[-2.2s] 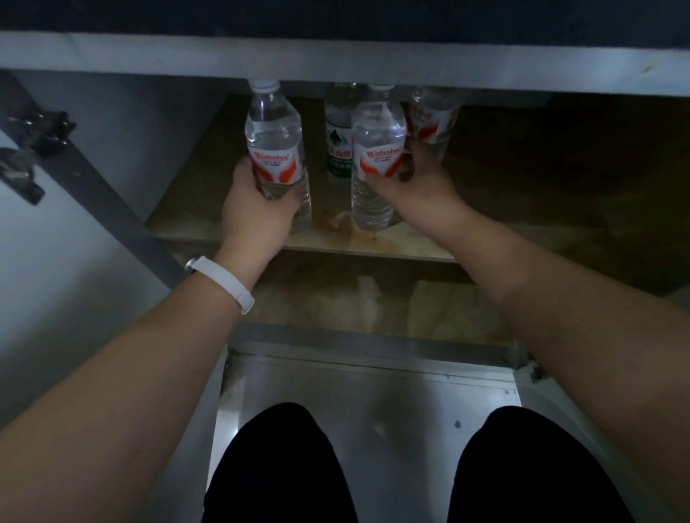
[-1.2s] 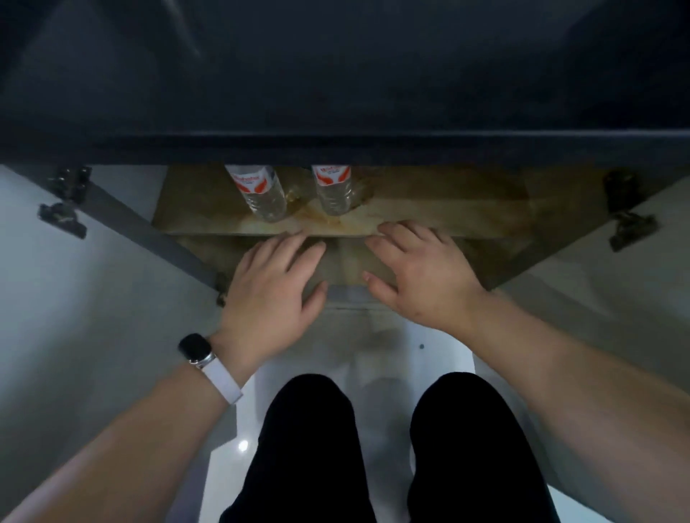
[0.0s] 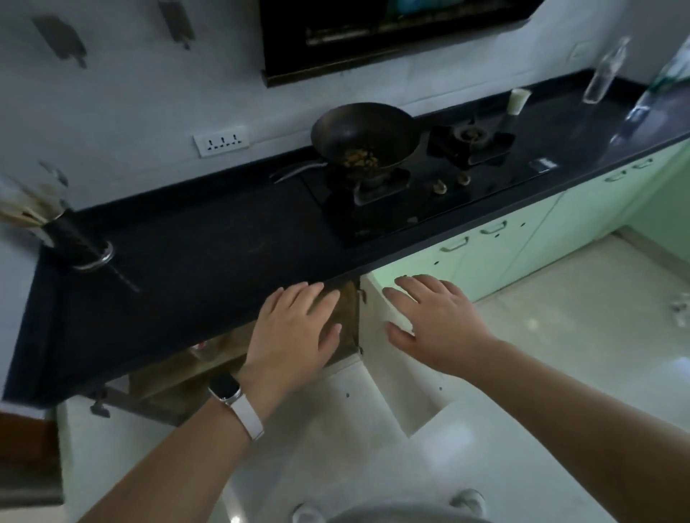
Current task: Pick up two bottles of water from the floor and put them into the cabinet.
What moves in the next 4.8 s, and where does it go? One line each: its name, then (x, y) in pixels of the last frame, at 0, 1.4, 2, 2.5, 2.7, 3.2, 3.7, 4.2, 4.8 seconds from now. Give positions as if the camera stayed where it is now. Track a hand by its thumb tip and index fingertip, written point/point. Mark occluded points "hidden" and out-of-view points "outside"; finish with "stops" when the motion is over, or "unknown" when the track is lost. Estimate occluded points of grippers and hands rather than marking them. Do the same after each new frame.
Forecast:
left hand: (337, 323)/(335, 293) outside outside outside outside outside outside outside outside
right hand: (389, 324)/(394, 301) outside outside outside outside outside outside outside outside

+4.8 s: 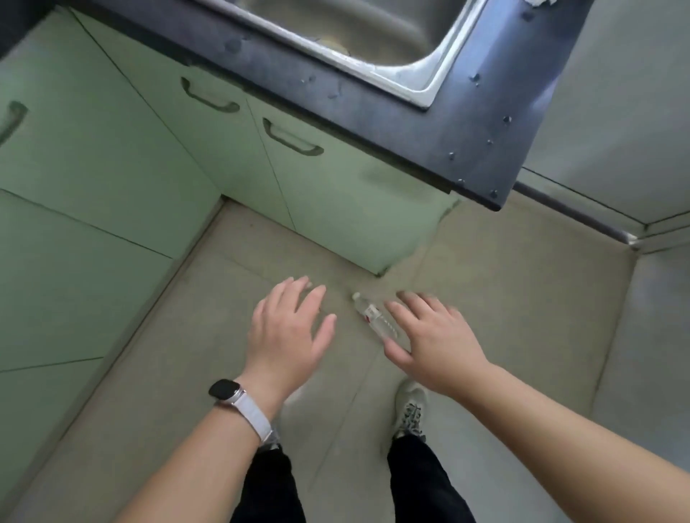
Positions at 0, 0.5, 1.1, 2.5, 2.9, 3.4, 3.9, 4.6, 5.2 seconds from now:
clear water bottle with red-white label: (310, 318) (310, 318) (314, 312) (287, 289) (112, 256) outside hidden hidden hidden
clear water bottle with red-white label: (376, 318) (376, 318) (366, 312) (345, 290) (241, 278) hidden hidden hidden hidden
left hand: (328, 316)/(317, 294) (328, 323)/(322, 310) (324, 319)/(310, 302) (303, 308)/(278, 277) (147, 298)/(82, 237) unknown
right hand: (387, 339)/(393, 310) (363, 331)/(368, 311) (363, 325)/(373, 303) (339, 313)/(358, 277) (233, 313)/(253, 238) unknown

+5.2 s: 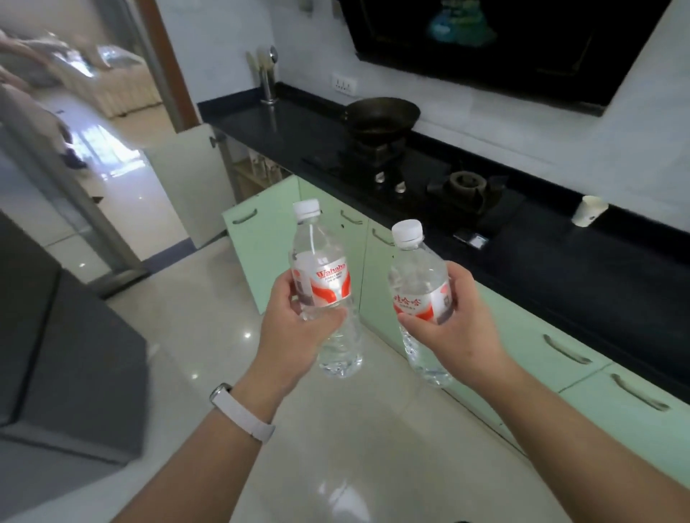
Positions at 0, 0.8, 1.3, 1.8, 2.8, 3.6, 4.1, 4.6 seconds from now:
clear water bottle with red-white label: (326, 288) (237, 178) (136, 170) (47, 147) (141, 94) (183, 93) (198, 126) (225, 169)
clear water bottle with red-white label: (423, 302) (299, 169) (200, 158) (108, 139) (174, 94) (189, 87) (203, 118) (237, 170)
left hand: (347, 314)/(318, 275) (250, 199)/(225, 177) (159, 187)/(131, 170) (66, 156)/(43, 143) (149, 106)/(140, 96) (187, 110)/(192, 99) (201, 142)/(203, 135) (228, 180)/(227, 171)
right hand: (400, 319)/(429, 269) (286, 180)/(294, 154) (191, 171)/(197, 142) (93, 147)/(108, 120) (165, 99)/(185, 88) (196, 108)/(207, 97) (207, 140)/(221, 134) (236, 179)/(250, 173)

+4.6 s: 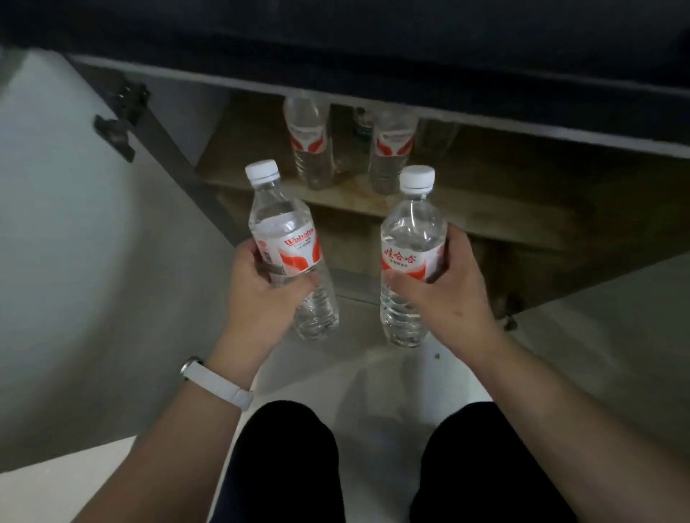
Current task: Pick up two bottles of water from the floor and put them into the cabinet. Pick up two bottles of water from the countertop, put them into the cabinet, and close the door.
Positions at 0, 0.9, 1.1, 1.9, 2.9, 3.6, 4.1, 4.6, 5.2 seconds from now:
clear water bottle with red-white label: (291, 250) (236, 148) (230, 126) (196, 103) (195, 114) (200, 103) hidden hidden hidden
clear water bottle with red-white label: (411, 257) (332, 186) (320, 179) (248, 127) (243, 115) (253, 112) hidden hidden hidden
left hand: (316, 281)/(282, 245) (261, 171)/(226, 145) (254, 146)/(217, 116) (215, 117)/(189, 97) (223, 141)/(203, 125) (267, 227)/(248, 191) unknown
right hand: (386, 277)/(423, 227) (313, 207)/(335, 160) (300, 200)/(323, 148) (222, 142)/(248, 91) (230, 165)/(242, 125) (320, 245)/(327, 214) unknown

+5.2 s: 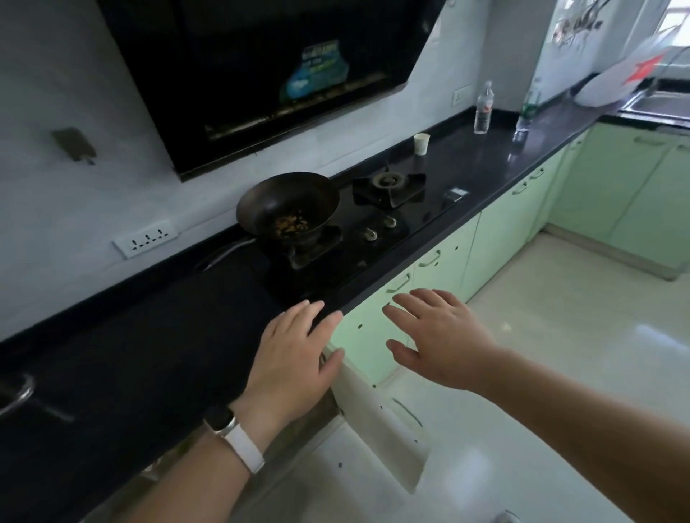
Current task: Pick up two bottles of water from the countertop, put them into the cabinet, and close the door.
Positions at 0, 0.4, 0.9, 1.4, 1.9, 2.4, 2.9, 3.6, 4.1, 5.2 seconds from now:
left hand: (339, 349)/(334, 315) (498, 281)/(483, 260) (599, 222)/(591, 202) (598, 155)/(596, 142) (578, 129)/(578, 121) (627, 103)/(622, 96) (603, 92)/(595, 86) (541, 89)/(533, 87) (508, 97)/(498, 97) (501, 102)/(486, 99)
right hand: (392, 343)/(396, 318) (553, 269)/(542, 248) (669, 216)/(661, 198) (658, 150)/(661, 139) (630, 117)/(637, 108) (671, 98)/(669, 94) (643, 85)/(637, 80) (574, 76)/(571, 77) (550, 86)/(546, 86) (534, 105)/(529, 97)

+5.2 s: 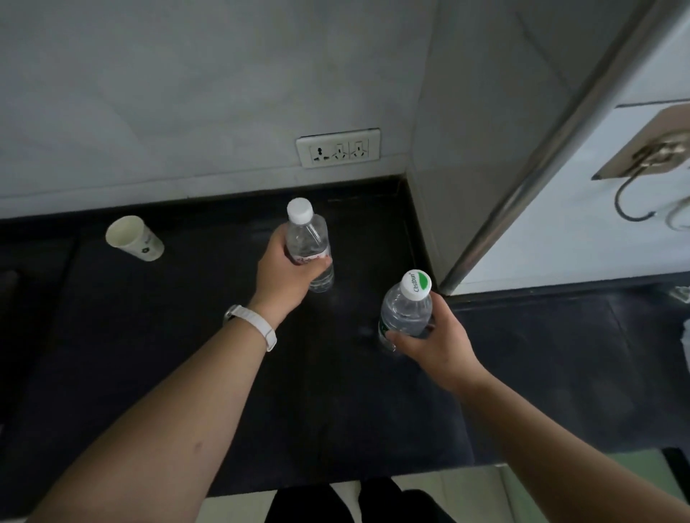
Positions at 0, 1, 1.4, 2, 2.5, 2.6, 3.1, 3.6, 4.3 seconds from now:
clear water bottle with red-white label: (309, 246) outside outside hidden hidden hidden hidden hidden hidden
clear water bottle with green label: (405, 313) (82, 500) outside hidden outside outside hidden hidden hidden
left hand: (329, 260)/(303, 225) outside outside unknown
right hand: (389, 339)/(407, 299) outside/(74, 477) outside unknown

